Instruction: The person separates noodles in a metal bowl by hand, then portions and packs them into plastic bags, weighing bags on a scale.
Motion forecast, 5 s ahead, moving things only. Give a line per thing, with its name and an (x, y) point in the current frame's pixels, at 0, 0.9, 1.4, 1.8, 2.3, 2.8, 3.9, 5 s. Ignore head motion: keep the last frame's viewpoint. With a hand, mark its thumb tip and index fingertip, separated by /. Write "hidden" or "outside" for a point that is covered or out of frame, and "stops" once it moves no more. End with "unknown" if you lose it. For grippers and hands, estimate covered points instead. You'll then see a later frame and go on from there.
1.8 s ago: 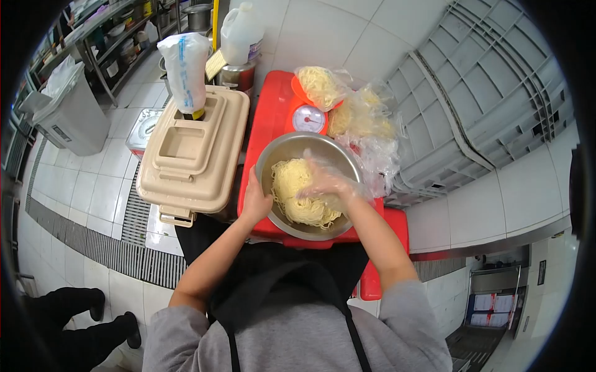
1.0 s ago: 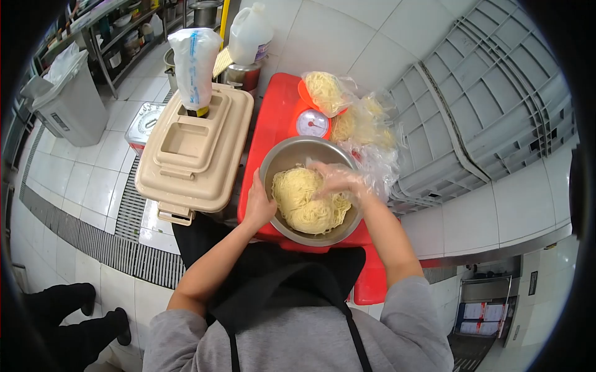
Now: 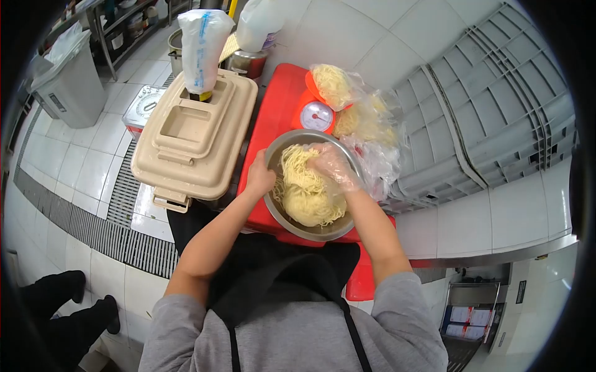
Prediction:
bunch of yellow noodles: (307, 186) (307, 184) (304, 191) (304, 186) (301, 184) (310, 183) (310, 183) (331, 155)
left hand: (268, 171)/(265, 148) (259, 176)/(258, 154) (259, 176)/(257, 154) (258, 175)/(256, 152) (253, 171)/(252, 149) (260, 178)/(256, 154) (259, 179)/(255, 156) (258, 180)/(253, 158)
right hand: (308, 162)/(306, 147) (316, 158)/(323, 150) (327, 163)/(324, 173) (323, 188)/(317, 164) (320, 173)/(324, 167) (284, 197)/(281, 176) (339, 176)/(339, 157) (365, 117)/(366, 102)

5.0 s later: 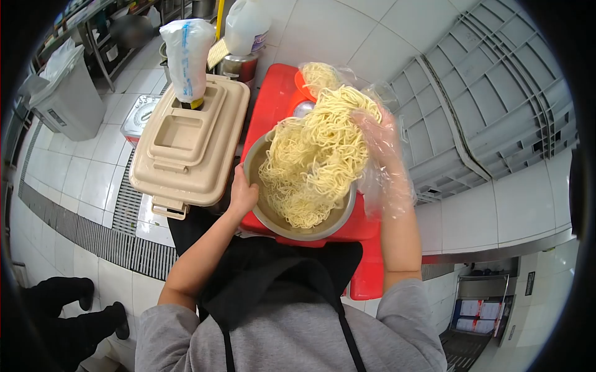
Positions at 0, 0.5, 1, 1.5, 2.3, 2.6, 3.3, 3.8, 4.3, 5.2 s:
bunch of yellow noodles: (317, 156) (296, 186) (294, 183) (302, 191) (292, 186) (306, 176) (302, 182) (301, 185) (294, 187) (310, 170)
left hand: (251, 184)/(245, 162) (256, 187)/(249, 164) (257, 193)/(248, 169) (263, 192)/(257, 170) (261, 200)/(243, 172) (262, 192)/(244, 163) (259, 192)/(252, 163) (258, 193)/(250, 163) (259, 196)/(250, 169) (252, 192)/(245, 171)
right hand: (349, 114)/(351, 99) (317, 183)/(313, 158) (282, 162)/(284, 145) (313, 171)/(322, 170) (295, 179)/(294, 160) (328, 157)/(331, 131) (318, 169)/(318, 150) (320, 165)/(321, 153) (294, 168)/(288, 154) (341, 149)/(335, 127)

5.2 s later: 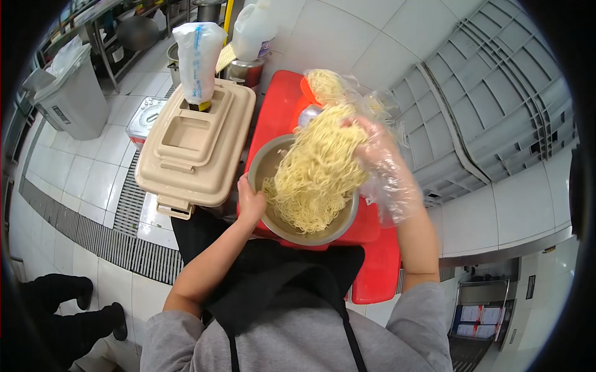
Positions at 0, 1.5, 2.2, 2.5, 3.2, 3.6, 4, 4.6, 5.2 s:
bunch of yellow noodles: (317, 169) (296, 188) (298, 190) (296, 190) (312, 189) (297, 192) (307, 184) (330, 164) (301, 179)
right hand: (346, 150)/(341, 129) (320, 185)/(319, 172) (329, 181)/(333, 161) (330, 195)/(329, 174) (361, 183)/(350, 163) (292, 185)/(286, 163) (324, 167)/(326, 147) (371, 133)/(369, 100) (308, 216)/(301, 206)

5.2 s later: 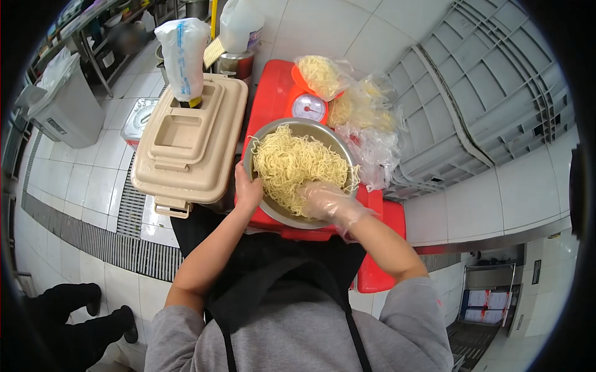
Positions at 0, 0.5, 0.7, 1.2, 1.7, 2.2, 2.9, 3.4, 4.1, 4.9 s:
bunch of yellow noodles: (298, 169) (298, 171) (303, 171) (311, 165) (298, 174) (301, 175) (300, 175) (298, 176) (308, 174) (304, 178)
left hand: (254, 180)/(244, 159) (261, 185)/(251, 164) (259, 185)/(249, 163) (261, 189)/(251, 168) (259, 190)/(250, 168) stops
right hand: (307, 208)/(299, 197) (330, 179)/(315, 160) (337, 148)/(330, 134) (355, 121)/(344, 101) (318, 150)/(323, 134) (360, 180)/(357, 172) (325, 165)/(320, 145) (328, 178)/(320, 156) (339, 147)/(329, 131) (282, 182)/(269, 162)

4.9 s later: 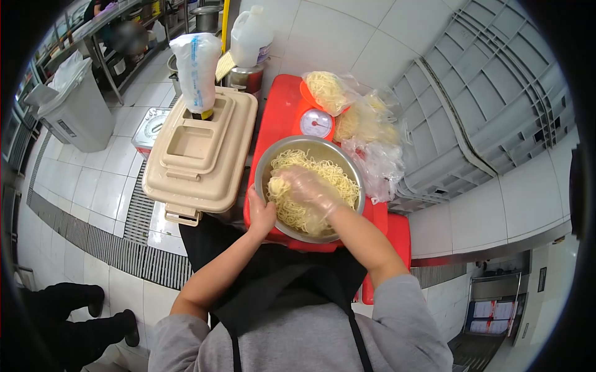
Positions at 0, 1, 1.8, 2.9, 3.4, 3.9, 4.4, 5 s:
left hand: (266, 203)/(255, 181) (266, 200)/(258, 179) (268, 189)/(251, 170) (257, 185)/(254, 174) (261, 186)/(255, 175) (262, 188)/(258, 177) (268, 193)/(263, 182) (277, 183)/(263, 173)
right hand: (290, 193)/(278, 174) (334, 228)/(323, 213) (322, 145)/(332, 137) (332, 177)/(327, 167) (294, 197)/(279, 187) (339, 149)/(340, 139) (321, 207)/(316, 188) (323, 172)/(324, 169)

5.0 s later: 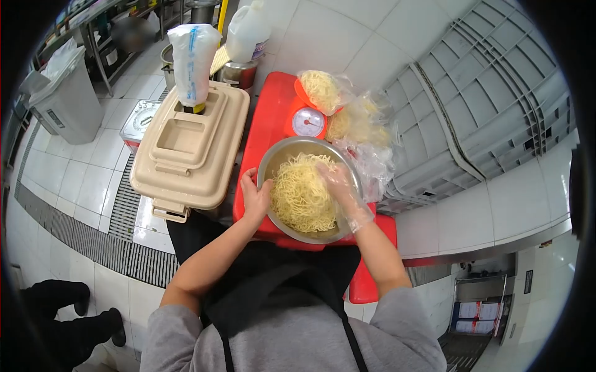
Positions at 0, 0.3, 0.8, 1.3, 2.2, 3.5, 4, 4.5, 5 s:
left hand: (268, 180)/(255, 170) (269, 170)/(259, 154) (265, 183)/(259, 166) unknown
right hand: (315, 170)/(317, 167) (311, 209)/(310, 189) (315, 175)/(319, 166) (315, 195)/(310, 173) (294, 211)/(294, 187) (328, 159)/(330, 146) (317, 191)/(311, 164) (338, 166)/(341, 145) (341, 160)/(338, 151)

